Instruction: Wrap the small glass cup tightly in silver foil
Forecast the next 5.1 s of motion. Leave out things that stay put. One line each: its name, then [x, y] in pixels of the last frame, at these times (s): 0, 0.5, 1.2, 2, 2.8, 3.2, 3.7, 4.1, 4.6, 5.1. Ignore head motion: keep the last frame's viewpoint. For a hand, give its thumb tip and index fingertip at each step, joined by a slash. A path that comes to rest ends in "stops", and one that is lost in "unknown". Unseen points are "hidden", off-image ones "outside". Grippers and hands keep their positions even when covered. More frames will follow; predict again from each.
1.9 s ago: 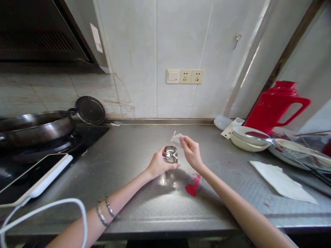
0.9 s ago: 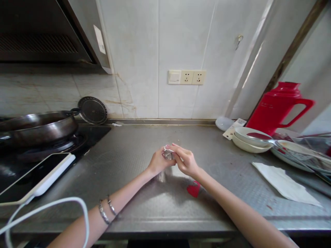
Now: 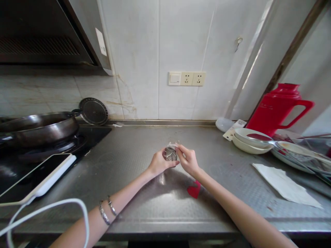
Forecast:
small silvery-white sheet: [173, 146] [170, 152] [169, 148] [176, 145] [177, 144] [173, 147] [175, 142] [172, 145] stops
left hand: [178, 162]/[174, 151] [177, 162]/[174, 153] [178, 158]/[174, 152] [176, 155]/[173, 154] [177, 163]/[165, 140] [175, 161]/[166, 144] [177, 167]/[170, 146] stops
right hand: [176, 149]/[170, 147] [177, 157]/[168, 152] [179, 155]/[170, 149] [178, 148]/[172, 146] [170, 152]/[169, 147] [173, 146]/[168, 150] [177, 144]/[176, 144] [174, 146]/[172, 145] [175, 151]/[167, 149] [175, 148]/[169, 147]

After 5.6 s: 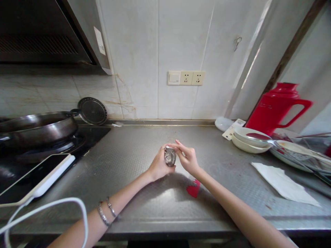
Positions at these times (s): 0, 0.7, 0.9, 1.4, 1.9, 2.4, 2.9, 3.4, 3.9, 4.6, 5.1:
small glass cup: [170, 156] [169, 156] [170, 155] [169, 157] [168, 155] [168, 153] [165, 150] [168, 146] [168, 147] [167, 149] [168, 151]
small silvery-white sheet: [170, 147] [168, 149] [171, 146] [167, 151] [167, 149] [168, 148] [167, 139] [169, 137] [161, 143] [170, 153] [174, 149]
left hand: [175, 167]/[171, 146] [178, 166]/[170, 146] [178, 168]/[171, 146] [176, 166]/[170, 146] [177, 165]/[171, 146] [178, 162]/[171, 149] [160, 138]/[172, 147] [165, 137]/[174, 144] unknown
right hand: [175, 148]/[168, 148] [176, 152]/[167, 149] [175, 147]/[168, 146] [176, 157]/[165, 155] [175, 155]/[166, 151] [177, 154]/[168, 150] [172, 148]/[166, 139] [175, 148]/[168, 137] [172, 154]/[160, 144] [180, 162]/[169, 157] [185, 158]/[173, 152]

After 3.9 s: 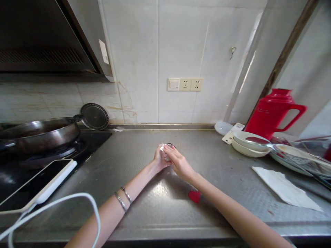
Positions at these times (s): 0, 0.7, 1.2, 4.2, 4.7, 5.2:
small silvery-white sheet: [162, 148] [172, 157] [175, 154] [169, 148] [164, 153] [167, 152]
right hand: [173, 159]/[161, 149] [182, 167]/[171, 162] [186, 163]/[174, 157] [179, 157]/[169, 146] [171, 165]/[164, 151] [174, 163]/[167, 151]

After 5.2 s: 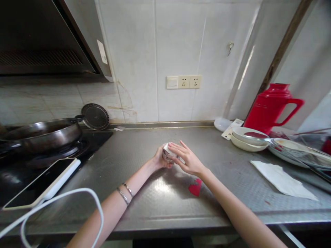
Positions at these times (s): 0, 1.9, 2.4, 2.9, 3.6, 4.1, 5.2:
small silvery-white sheet: [167, 148] [170, 150] [166, 149] [173, 147] [167, 149] [174, 144] [169, 147]
left hand: [169, 144]/[175, 153] [168, 144]/[178, 154] [168, 145]/[175, 153] [166, 144]/[176, 151] [166, 144]/[172, 150] [166, 144]/[176, 151] [163, 141]/[173, 146]
right hand: [174, 159]/[167, 148] [182, 153]/[172, 148] [175, 158]/[164, 152] [180, 149]/[173, 145] [174, 158]/[164, 153] [183, 149]/[176, 144] [179, 154]/[171, 148]

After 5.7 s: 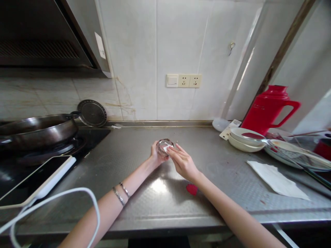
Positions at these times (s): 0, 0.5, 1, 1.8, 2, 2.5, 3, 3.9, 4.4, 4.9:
small glass cup: [164, 147] [168, 150] [168, 149] [168, 146] [168, 147] [168, 145] [173, 150] [167, 147] [175, 145] [173, 147]
small silvery-white sheet: [166, 148] [174, 141] [164, 149] [178, 135] [174, 137] [176, 143] hidden hidden hidden hidden
right hand: [174, 157]/[164, 152] [181, 149]/[173, 143] [172, 158]/[162, 151] [183, 132]/[178, 132] [179, 134]/[174, 135] [179, 137]/[173, 142] [175, 140]/[170, 140] [173, 142]/[168, 141] [182, 136]/[175, 136] [181, 138]/[174, 138]

